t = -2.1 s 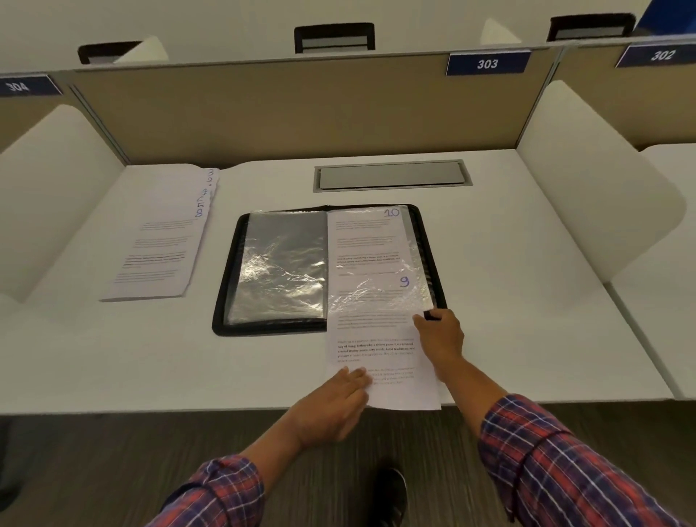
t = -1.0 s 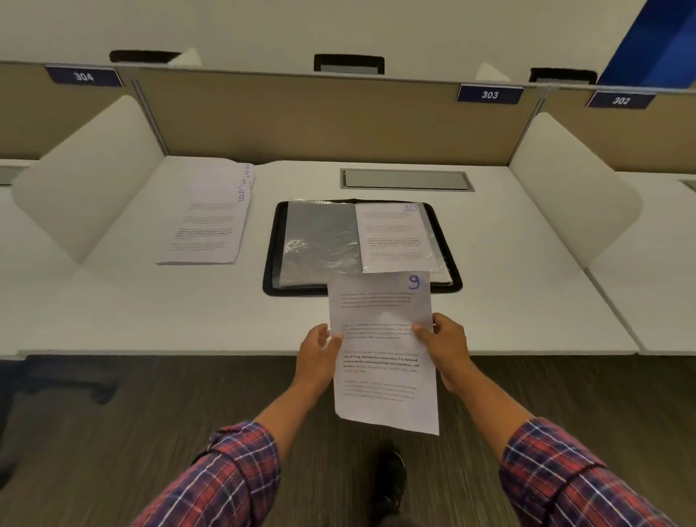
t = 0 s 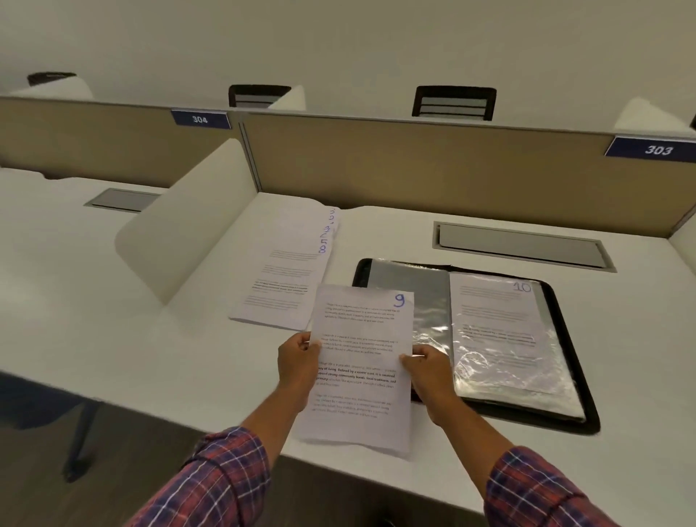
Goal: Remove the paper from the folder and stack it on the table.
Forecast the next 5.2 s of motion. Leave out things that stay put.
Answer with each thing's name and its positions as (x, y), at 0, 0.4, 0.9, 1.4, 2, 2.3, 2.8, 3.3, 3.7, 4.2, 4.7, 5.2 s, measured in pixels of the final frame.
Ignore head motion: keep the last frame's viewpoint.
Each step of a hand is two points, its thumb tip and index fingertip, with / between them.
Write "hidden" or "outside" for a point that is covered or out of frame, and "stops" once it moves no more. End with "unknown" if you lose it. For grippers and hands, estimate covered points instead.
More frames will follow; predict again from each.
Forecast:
printed sheet numbered 9: (360, 366) (315, 329) (280, 292) stops
left hand: (312, 343)/(320, 339) (270, 311)/(280, 309) (248, 275)/(251, 273) (251, 276)/(248, 273) (287, 278)/(276, 263) (335, 293)/(326, 272) (423, 340)/(409, 311) (446, 359)/(432, 328) (461, 335)/(438, 332) (436, 300)/(428, 295) (369, 320)/(365, 309) (417, 349)/(421, 333)
right hand: (403, 356)/(400, 353) (359, 322)/(352, 322) (322, 289)/(320, 288) (313, 284)/(322, 286) (320, 296)/(340, 277) (361, 312)/(384, 291) (473, 358)/(507, 344) (529, 382)/(547, 382) (506, 359)/(513, 347) (416, 331)/(426, 310) (421, 362)/(440, 346) (467, 404)/(489, 382)

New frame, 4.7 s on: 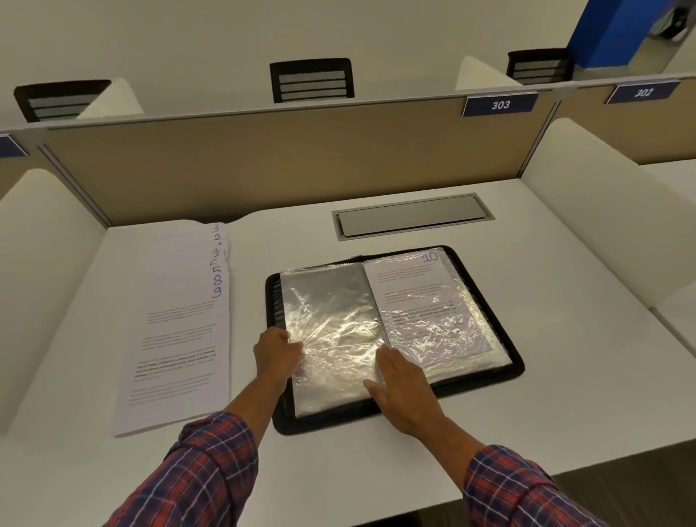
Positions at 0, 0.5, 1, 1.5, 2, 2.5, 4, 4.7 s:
printed sheet numbered 10: (423, 304) (423, 304) (423, 304) (423, 304) (424, 303) (428, 316) (463, 419) (469, 498)
left hand: (298, 347)/(290, 337) (358, 360)/(357, 341) (442, 383)/(435, 379) (435, 360)/(434, 363) (435, 356)/(435, 360) (431, 366)/(435, 362) (507, 523)/(489, 501) (427, 502)/(407, 478)
right hand: (367, 378)/(379, 349) (421, 399)/(432, 366) (475, 405)/(482, 373) (465, 399)/(463, 369) (444, 385)/(449, 349) (447, 408)/(453, 369) (506, 406)/(505, 404) (522, 491)/(517, 490)

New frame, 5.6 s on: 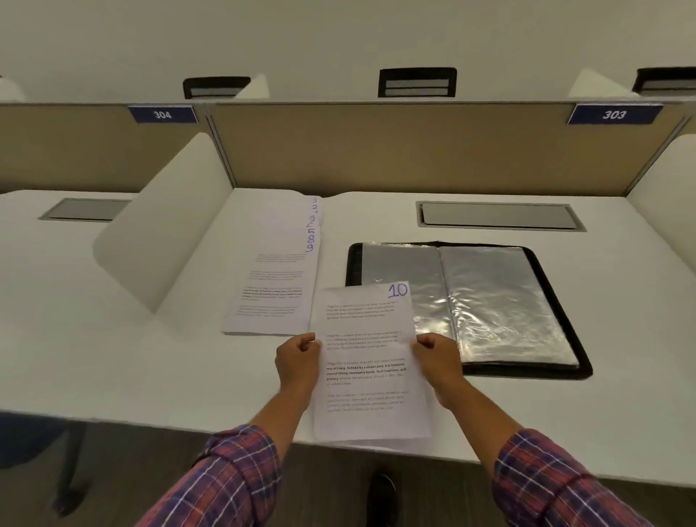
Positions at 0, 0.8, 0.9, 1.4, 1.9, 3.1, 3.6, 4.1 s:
printed sheet numbered 10: (369, 360) (279, 302) (276, 298) (270, 297) stops
left hand: (315, 343)/(321, 338) (234, 289)/(241, 285) (231, 284)/(239, 280) (233, 285)/(236, 280) (261, 273)/(257, 264) (360, 316)/(355, 302) (372, 323)/(356, 311) (377, 317)/(362, 309)
right hand: (414, 346)/(408, 351) (320, 287)/(319, 287) (316, 286)/(315, 286) (309, 285)/(314, 288) (320, 296)/(336, 282) (418, 305)/(412, 306) (514, 313)/(512, 311) (531, 314)/(546, 311)

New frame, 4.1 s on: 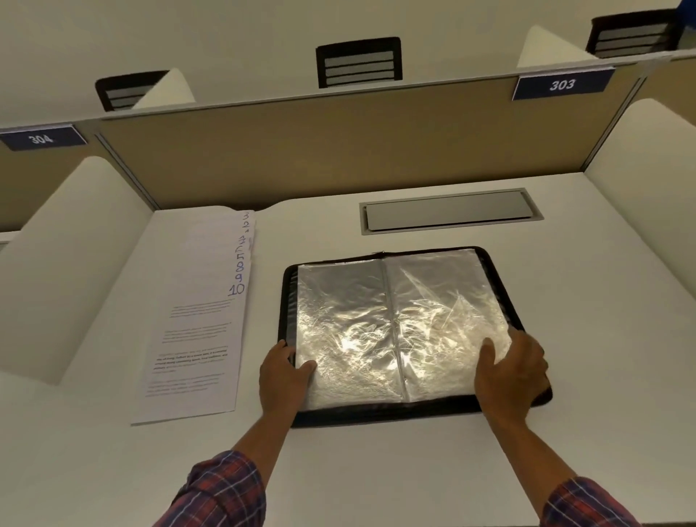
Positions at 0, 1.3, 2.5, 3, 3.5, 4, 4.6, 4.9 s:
black folder with clear plastic sleeves: (395, 330) (395, 330) (395, 330) (395, 330) (395, 330) (395, 330) (394, 335) (415, 341)
left hand: (311, 362)/(296, 352) (306, 364)/(299, 369) (384, 312)/(383, 320) (475, 319)/(477, 318) (480, 353)/(464, 337) (359, 361)/(328, 345) (289, 342)/(276, 343) (298, 338)/(293, 332)
right hand: (480, 344)/(497, 335) (371, 331)/(365, 331) (455, 371)/(462, 340) (509, 301)/(483, 315) (497, 327)/(498, 331) (497, 342)/(520, 334) (519, 320)/(536, 339) (558, 329)/(556, 342)

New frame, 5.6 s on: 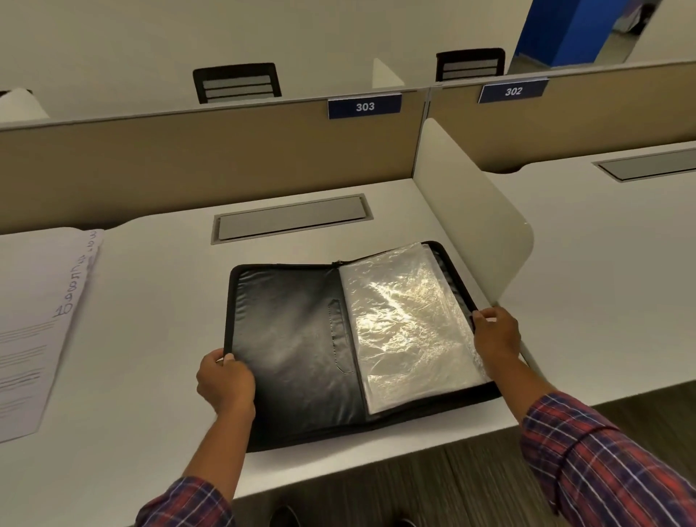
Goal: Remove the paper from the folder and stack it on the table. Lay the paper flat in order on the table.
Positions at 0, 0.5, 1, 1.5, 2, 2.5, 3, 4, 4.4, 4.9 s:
printed sheet numbered 10: (16, 372) (16, 372) (16, 372) (16, 372) (16, 372) (16, 372) (16, 372) (12, 377) (26, 375) (57, 394)
black folder with clear plastic sleeves: (352, 343) (379, 359) (380, 359) (385, 348) stops
fanned stack of numbered sheets: (33, 321) (33, 321) (33, 321) (33, 321) (33, 321) (33, 321) (33, 321) (32, 329) (52, 329) (95, 346)
left hand: (229, 360)/(229, 352) (266, 384)/(258, 379) (306, 391)/(271, 373) (277, 385)/(245, 352) (155, 408)/(123, 371) (74, 395)/(46, 368) (26, 362)/(6, 345) (13, 300)/outside (35, 304)/(17, 293) (82, 316)/(70, 305)
right hand: (482, 314)/(481, 319) (504, 330)/(505, 334) (457, 340)/(479, 322) (368, 345)/(391, 310) (215, 370)/(243, 324) (103, 375)/(136, 329) (48, 345)/(76, 306) (42, 302)/(80, 278) (67, 306)/(103, 283) (113, 319)/(154, 299)

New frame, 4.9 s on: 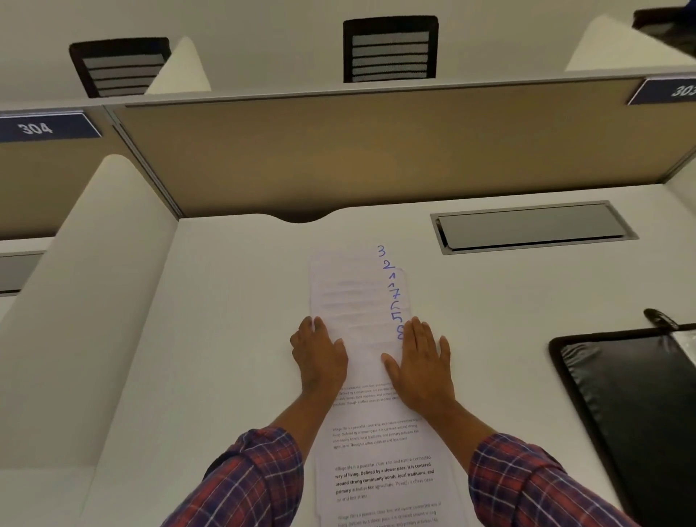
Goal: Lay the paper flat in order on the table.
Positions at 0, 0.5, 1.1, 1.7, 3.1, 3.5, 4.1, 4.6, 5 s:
printed sheet numbered 10: (384, 459) (397, 464) (389, 410) stops
fanned stack of numbered sheets: (371, 382) (377, 383) (375, 349) stops
printed sheet numbered 1: hidden hidden (365, 281) (374, 261) (285, 241) (211, 252) (207, 270) (204, 262) (204, 262)
left hand: (336, 338)/(313, 320) (348, 334)/(324, 306) (344, 310)/(325, 285) (341, 312)/(330, 290) (234, 259)/(234, 249) (174, 271)/(174, 268) (223, 303)/(202, 284) (215, 299)/(198, 279) (216, 298)/(196, 277)
right hand: (389, 353)/(412, 324) (406, 315)/(422, 300) (403, 276)/(404, 276) (415, 242)/(413, 248) (315, 153)/(312, 154) (263, 281)/(262, 278) (238, 294)/(254, 283) (242, 309)/(261, 291) (247, 309)/(260, 284)

